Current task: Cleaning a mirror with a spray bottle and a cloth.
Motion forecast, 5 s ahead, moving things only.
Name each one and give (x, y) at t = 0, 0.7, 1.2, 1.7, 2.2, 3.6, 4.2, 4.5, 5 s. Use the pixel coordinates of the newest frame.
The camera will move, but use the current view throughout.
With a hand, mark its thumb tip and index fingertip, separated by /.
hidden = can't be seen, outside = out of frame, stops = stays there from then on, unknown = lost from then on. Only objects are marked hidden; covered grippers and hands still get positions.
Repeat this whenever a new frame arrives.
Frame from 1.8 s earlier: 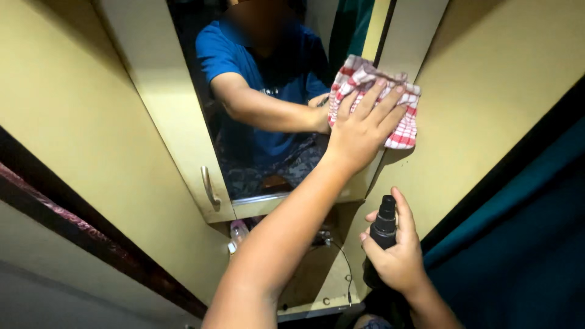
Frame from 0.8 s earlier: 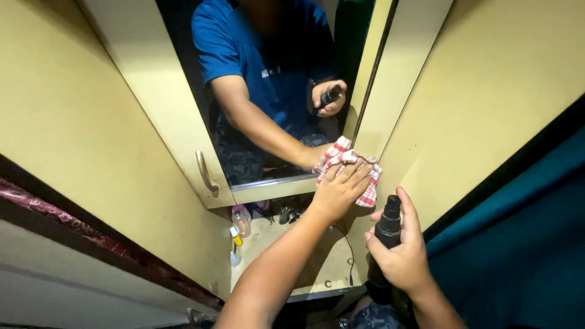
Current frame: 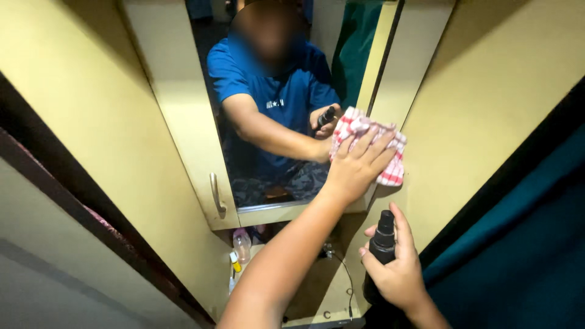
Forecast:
red and white checkered cloth: (368, 144) (399, 30) (399, 31) (372, 40) (357, 73) (330, 176) (327, 192) (325, 196) (319, 205)
black spray bottle: (381, 254) (412, 174) (426, 154) (413, 162) (406, 183) (378, 242) (375, 248) (373, 252) (372, 255)
left hand: (379, 162)/(392, 148) (408, 58)/(432, 31) (410, 56)/(430, 35) (382, 65)/(401, 43) (368, 98)/(383, 76) (340, 191)/(349, 178) (334, 207)/(344, 196) (333, 213)/(342, 202) (330, 224)/(336, 213)
right hand: (363, 252)/(392, 206) (390, 166)/(440, 106) (399, 147)/(457, 78) (388, 155)/(438, 92) (383, 177)/(426, 121) (362, 236)/(389, 192) (359, 244)/(383, 199) (358, 247)/(381, 203) (355, 250)/(378, 206)

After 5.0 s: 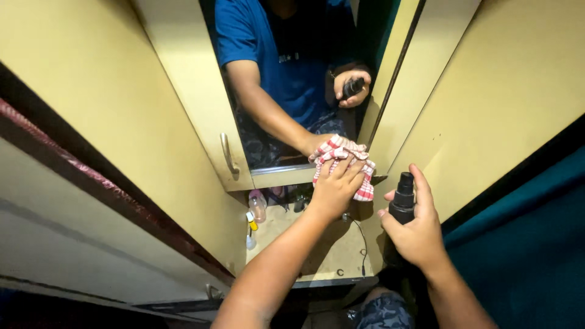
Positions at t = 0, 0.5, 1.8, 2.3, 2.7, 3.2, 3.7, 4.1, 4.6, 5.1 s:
red and white checkered cloth: (343, 164) (324, 167) (358, 128) (378, 48) outside outside outside (390, 25) (379, 58) (368, 93)
black spray bottle: (400, 218) (396, 219) (406, 210) (430, 148) (441, 127) (440, 128) (431, 139) (429, 152) (425, 161) (422, 170)
left hand: (354, 184)/(361, 173) (337, 185)/(342, 175) (367, 146)/(378, 135) (394, 71)/(410, 50) outside outside (420, 17)/outside (404, 56)/(418, 38) (396, 83)/(406, 69) (383, 115)/(391, 104)
right hand: (382, 213)/(412, 167) (379, 214)/(406, 168) (388, 203)/(419, 155) (407, 138)/(463, 69) (415, 117)/(476, 35) (416, 120)/(472, 41) (408, 133)/(459, 63) (405, 144)/(453, 78) (404, 154)/(446, 93) (399, 163)/(438, 104)

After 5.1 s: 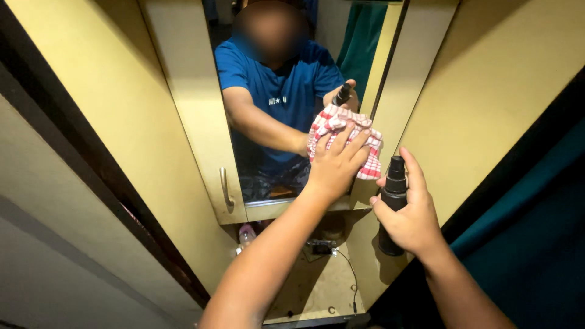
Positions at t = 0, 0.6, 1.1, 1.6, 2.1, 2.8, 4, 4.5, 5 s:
red and white checkered cloth: (345, 141) (334, 174) (328, 194) (314, 221) (303, 305) outside outside outside (351, 312)
black spray bottle: (394, 206) (392, 214) (393, 223) (378, 250) (339, 281) (305, 306) (286, 315) (287, 317) (273, 315)
left hand: (358, 159)/(365, 149) (346, 190)/(351, 184) (340, 212)/(344, 207) (311, 239)/(315, 218) (295, 299)/(307, 278) (299, 320)/(308, 296) (309, 319)/(306, 298) (298, 317)/(298, 300) (289, 312)/(259, 267)
right hand: (374, 200)/(401, 150) (374, 208)/(401, 159) (373, 219)/(401, 169) (362, 245)/(383, 198) (331, 280)/(345, 232) (315, 310)/(311, 286) outside/(311, 302) outside/(321, 303) (353, 309)/(339, 288)

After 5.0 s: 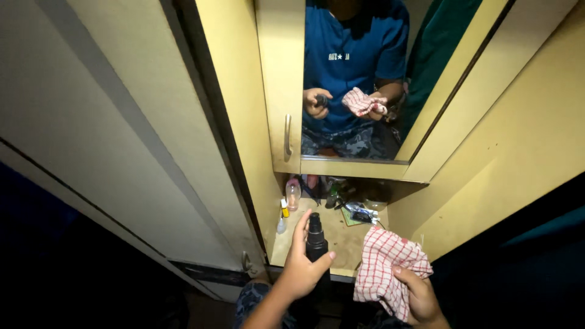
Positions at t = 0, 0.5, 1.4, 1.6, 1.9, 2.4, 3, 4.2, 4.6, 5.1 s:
red and white checkered cloth: (391, 270) (392, 263) (413, 196) (446, 139) (472, 99) (476, 89) outside (445, 11) (396, 34) (425, 63)
black spray bottle: (317, 254) (330, 209) (381, 81) (384, 70) (397, 60) (419, 17) (343, 84) (315, 143) (315, 147) (318, 148)
left hand: (333, 255)/(309, 210) (349, 206)/(334, 163) (403, 78)/(408, 21) (397, 74)/(407, 11) (405, 71)/(424, 4) (438, 14)/outside (361, 82)/(350, 25) (333, 135)/(312, 87) stops
right hand: (394, 267)/(381, 246) (396, 262)/(384, 240) (418, 192)/(415, 169) (448, 135)/(448, 105) (473, 93)/(476, 57) (479, 81)/(482, 47) (429, 6)/outside (410, 47)/outside (367, 75)/(368, 34) (401, 97)/(421, 53)

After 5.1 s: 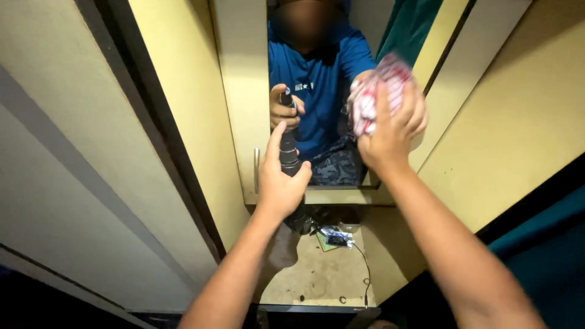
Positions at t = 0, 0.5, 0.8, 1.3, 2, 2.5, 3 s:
red and white checkered cloth: (384, 96) (362, 61) (347, 107) (410, 66) (355, 62) (354, 105) (395, 50)
black spray bottle: (292, 177) (285, 180) (284, 179) (289, 181) (275, 183) (281, 187) (292, 188)
left hand: (307, 165)/(283, 123) (299, 170)/(275, 129) (300, 170)/(276, 130) (305, 171)/(279, 130) (289, 173)/(263, 134) (296, 175)/(271, 135) (306, 179)/(284, 139)
right hand: (366, 126)/(379, 87) (336, 97)/(345, 48) (327, 132)/(323, 103) (383, 104)/(398, 55) (327, 95)/(334, 54) (338, 131)/(332, 101) (370, 81)/(379, 37)

